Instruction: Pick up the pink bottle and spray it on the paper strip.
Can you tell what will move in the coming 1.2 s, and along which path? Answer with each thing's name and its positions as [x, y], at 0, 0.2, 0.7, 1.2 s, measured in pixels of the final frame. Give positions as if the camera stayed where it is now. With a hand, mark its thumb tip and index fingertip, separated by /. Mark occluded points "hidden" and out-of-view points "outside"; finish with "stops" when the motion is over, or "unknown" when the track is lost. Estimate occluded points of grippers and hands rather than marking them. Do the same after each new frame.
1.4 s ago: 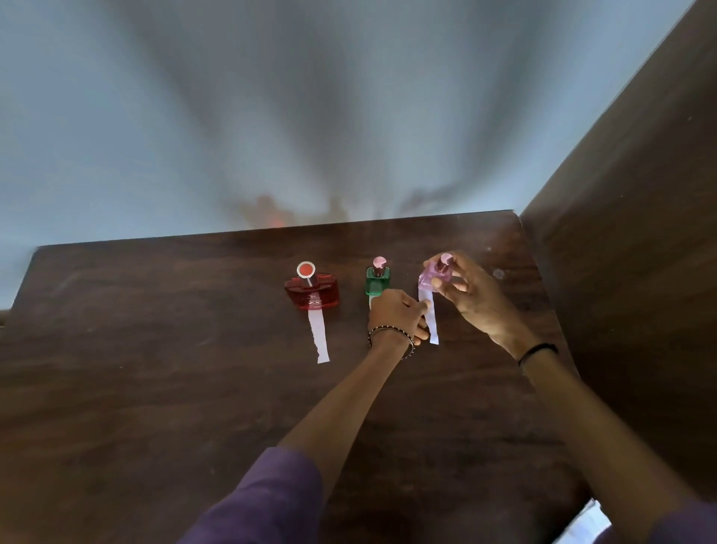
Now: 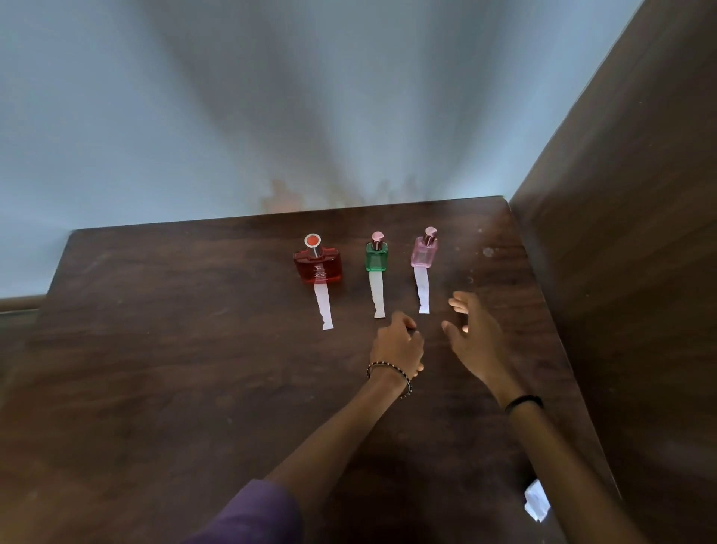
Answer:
stack of white paper strips: [538, 500] [538, 500] [538, 500] [561, 479]
left hand: [414, 332]/[414, 328] [426, 363]/[428, 358] [470, 446]/[473, 435] [517, 495]/[527, 468]
right hand: [446, 325]/[455, 296] [445, 358]/[453, 328] [501, 442]/[507, 420] [540, 486]/[558, 478]

